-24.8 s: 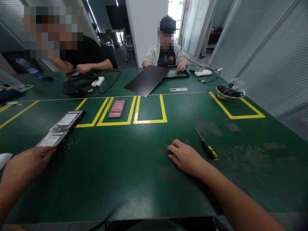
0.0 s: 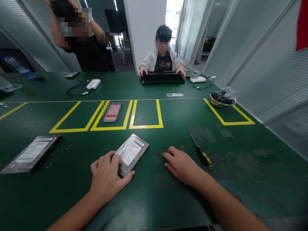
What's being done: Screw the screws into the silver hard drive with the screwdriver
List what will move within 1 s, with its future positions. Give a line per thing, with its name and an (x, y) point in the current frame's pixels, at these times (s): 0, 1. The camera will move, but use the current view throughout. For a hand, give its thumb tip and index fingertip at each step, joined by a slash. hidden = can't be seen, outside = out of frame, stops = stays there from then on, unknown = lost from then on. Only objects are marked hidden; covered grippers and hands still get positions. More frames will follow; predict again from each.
silver hard drive: (129, 154) (141, 164)
left hand: (131, 172)/(120, 165) (139, 151)/(136, 144)

